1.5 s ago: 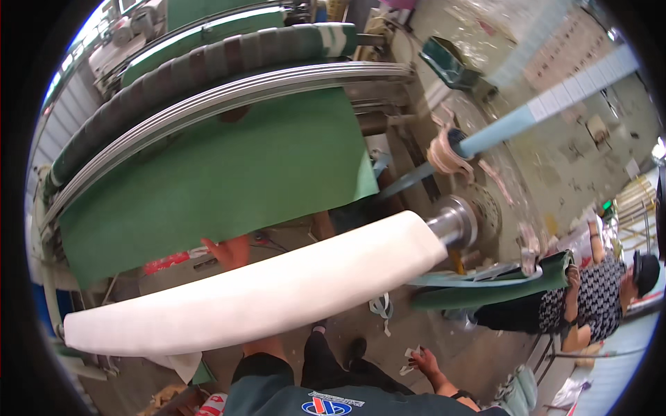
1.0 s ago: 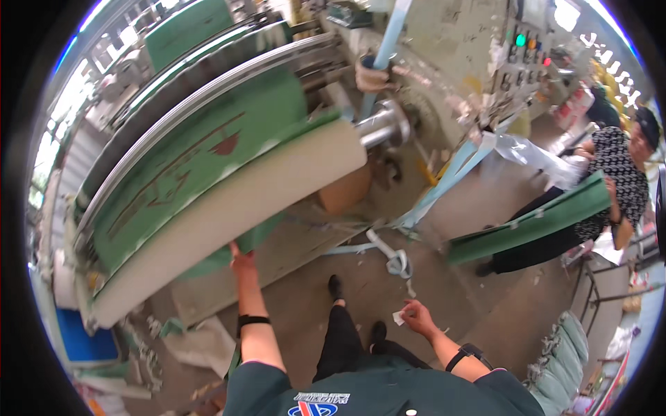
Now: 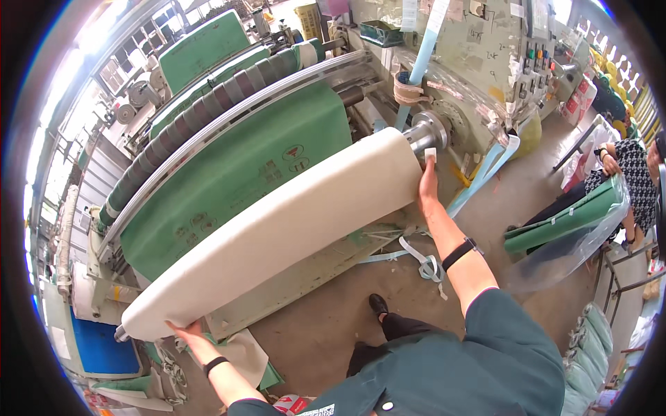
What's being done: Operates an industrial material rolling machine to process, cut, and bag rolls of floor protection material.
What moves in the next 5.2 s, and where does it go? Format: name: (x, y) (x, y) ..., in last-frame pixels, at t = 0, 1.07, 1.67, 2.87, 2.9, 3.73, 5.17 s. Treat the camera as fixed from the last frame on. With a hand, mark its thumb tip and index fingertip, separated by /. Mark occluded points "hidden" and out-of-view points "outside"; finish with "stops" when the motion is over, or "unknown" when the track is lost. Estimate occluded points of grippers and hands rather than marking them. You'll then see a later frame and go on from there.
roll of green floor protection material: (276, 224) (240, 255) (228, 294) (208, 257) (211, 257) (226, 252) (182, 310)
green printed floor protection sheet: (239, 177) (188, 209) stops
small white adhesive label: (430, 154) (436, 83) (270, 216) (273, 231) (274, 228) (320, 196) (250, 282)
small white adhesive label: hidden hidden hidden (285, 279) (284, 277) (315, 249) (195, 306)
left hand: (164, 321)/(172, 308) (129, 299)/(132, 298) (185, 338)/(174, 338) (220, 280)/(203, 251) (227, 284)/(210, 248) (215, 278)/(209, 259) (180, 351)/(176, 336)
right hand: (431, 157)/(421, 160) (430, 102)/(444, 81) (243, 222)/(263, 221) (227, 284)/(220, 240) (230, 291)/(227, 246) (296, 249)/(273, 225) (269, 201)/(281, 185)

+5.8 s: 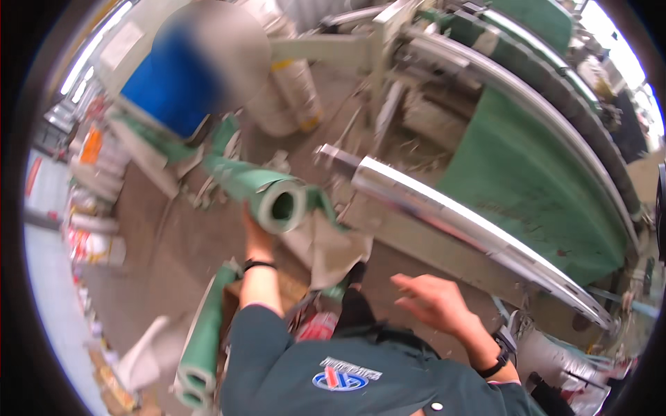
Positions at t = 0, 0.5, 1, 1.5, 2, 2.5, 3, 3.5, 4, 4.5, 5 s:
roll of green floor protection material: (260, 192) (456, 330) (550, 414) outside outside stops
green printed floor protection sheet: (526, 187) (526, 187) (526, 187) (526, 187) (526, 187) (581, 256) (547, 283) (578, 242) (581, 200) (586, 217) (599, 236)
left hand: (249, 201)/(264, 189) (460, 352)/(467, 359) (585, 306)/(594, 290) (583, 289)/(587, 276) (589, 298)/(581, 281) (498, 304)/(486, 294) (437, 335)/(439, 317) (612, 246)/(599, 206) (572, 305)/(585, 286) (579, 309)/(583, 288) (584, 306)/(594, 294)
right hand: (404, 304)/(401, 282) (489, 402)/(509, 391) outside outside (591, 282)/(595, 275) (581, 342)/(576, 338) (579, 374)/(575, 373) (635, 288)/(632, 287) unknown

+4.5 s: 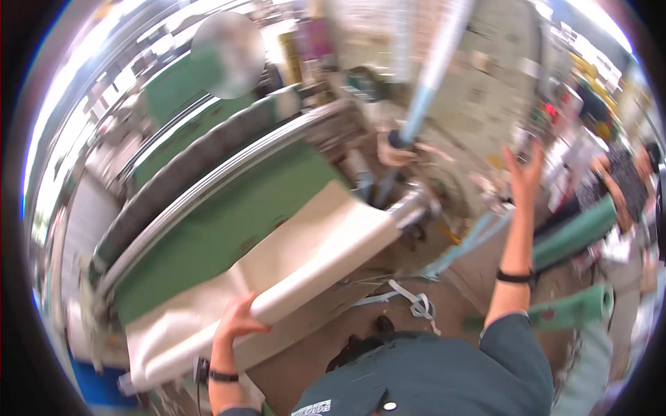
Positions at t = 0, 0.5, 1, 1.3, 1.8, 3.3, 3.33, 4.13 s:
roll of green floor protection material: (276, 302) (251, 313) (272, 300) (274, 294) (262, 290) (271, 304) (271, 302) (266, 287)
green printed floor protection sheet: (229, 234) (211, 255) (231, 234) (233, 223) (232, 219) (242, 236) stops
light blue label backing strip: (473, 239) (473, 239) (473, 239) (473, 239) (484, 232) (487, 257) (487, 257) (486, 249)
left hand: (271, 329)/(261, 302) (282, 314)/(267, 297) (247, 313)/(259, 293) (243, 318)/(248, 298) (239, 315)/(240, 296) (294, 286)/(266, 281) (288, 280)/(263, 275) (483, 288)/(483, 287)
right hand: (507, 147)/(532, 136) (299, 319)/(277, 290) (291, 324)/(267, 290) (441, 310)/(441, 303) (493, 223)/(492, 215) (487, 269)/(485, 270) (488, 271)/(486, 272) (494, 272)/(492, 272)

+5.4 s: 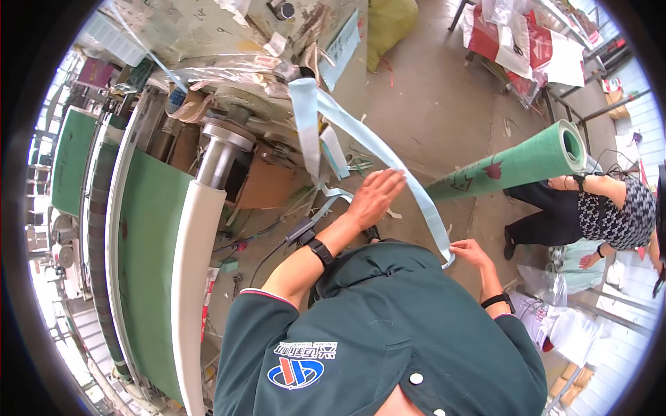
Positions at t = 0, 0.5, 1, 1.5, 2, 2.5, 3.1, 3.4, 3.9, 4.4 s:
light blue label backing strip: (385, 156) (374, 165) (343, 156) (330, 161) (328, 139) (326, 141) (318, 149) (325, 150) (323, 146) (326, 153)
left hand: (387, 200)/(405, 184) (406, 201)/(409, 187) (362, 174)/(367, 181) (333, 188)/(340, 191) (312, 193)/(316, 185) (302, 195)/(307, 189) (297, 203)/(301, 195) (313, 206)/(319, 196) (320, 194)/(323, 187) (332, 195)/(334, 195)
right hand: (450, 250)/(448, 247) (437, 245)/(434, 245) (375, 214)/(371, 201) (357, 217)/(354, 210) (327, 201)/(312, 192) (314, 211)/(305, 205) (311, 218)/(301, 208) (327, 216)/(322, 208) (339, 211)/(329, 199) (354, 228)/(348, 220)

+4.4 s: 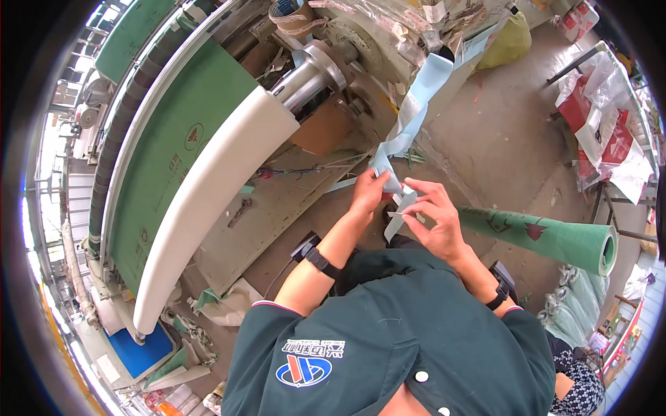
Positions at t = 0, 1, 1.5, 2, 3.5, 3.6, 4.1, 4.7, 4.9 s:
roll of green floor protection material: (203, 192) (186, 246) (186, 215) (191, 208) (191, 208) (180, 225) (177, 232) (184, 233) (184, 233)
green printed floor protection sheet: (166, 151) (166, 151) (166, 151) (166, 151) (166, 151) (166, 151) (166, 151) (161, 168) (165, 178)
light blue label backing strip: (404, 135) (422, 109) stops
small white adhesive label: (407, 190) (200, 126) (191, 120) (278, 35) (228, 50) (212, 95) (230, 61) (244, 66) (262, 85)
small white adhesive label: hidden hidden hidden hidden hidden (206, 111) (232, 104) hidden hidden
left hand: (391, 176)/(392, 176) (158, 272)/(150, 266) (155, 266)/(148, 260) (171, 89)/(181, 79) (179, 154)/(200, 151) (210, 227)/(229, 227) (264, 243)/(264, 235) (194, 204)/(197, 176) (198, 196)/(203, 175)
right hand: (407, 219)/(407, 209) (213, 162)/(207, 128) (203, 162)/(196, 127) (351, 28)/(288, 32) (230, 133)/(219, 81) (231, 150)/(208, 115) (239, 109)/(231, 88) (241, 136)/(259, 72) (258, 165)/(279, 92)

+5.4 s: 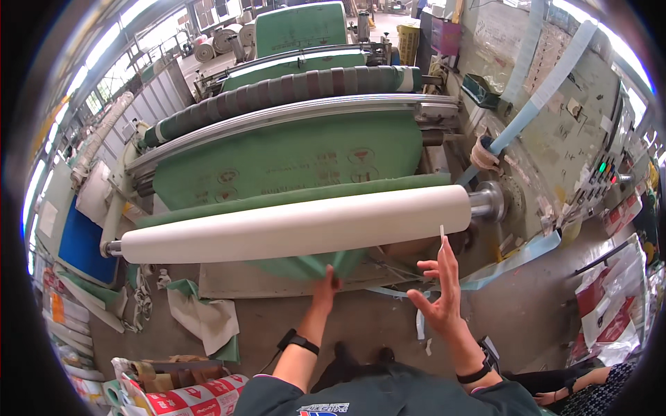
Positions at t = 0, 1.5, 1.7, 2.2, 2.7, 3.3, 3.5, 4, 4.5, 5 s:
roll of green floor protection material: (297, 229) (268, 225) (252, 238) (244, 239) (205, 257) (213, 232) (219, 229) (236, 236) (236, 235) (247, 232)
green printed floor protection sheet: (291, 161) (296, 299) (288, 298) (265, 169) stops
small white adhesive label: (442, 232) (495, 336) (457, 300) (267, 129) (259, 150) (253, 171) (244, 165) (281, 236) (285, 241) (285, 241)
small white adhesive label: hidden hidden hidden (274, 150) hidden hidden hidden (304, 251) (284, 257) (266, 261)
left hand: (339, 281)/(339, 282) (189, 362)/(191, 359) (154, 309)/(157, 311) (148, 222)/(151, 221) (241, 292)/(239, 290) (194, 223)/(189, 216) (214, 219)/(208, 208) (272, 269)/(268, 234) (253, 264)/(256, 246) (235, 287)/(242, 280)
right hand: (410, 292)/(443, 246) (476, 336)/(499, 321) (486, 269)/(501, 258) (275, 180)/(269, 139) (290, 254)/(271, 251) (272, 190)/(251, 172) (268, 190)/(238, 168) (292, 270)/(288, 250) (288, 286)/(272, 263) (464, 202)/(480, 191)

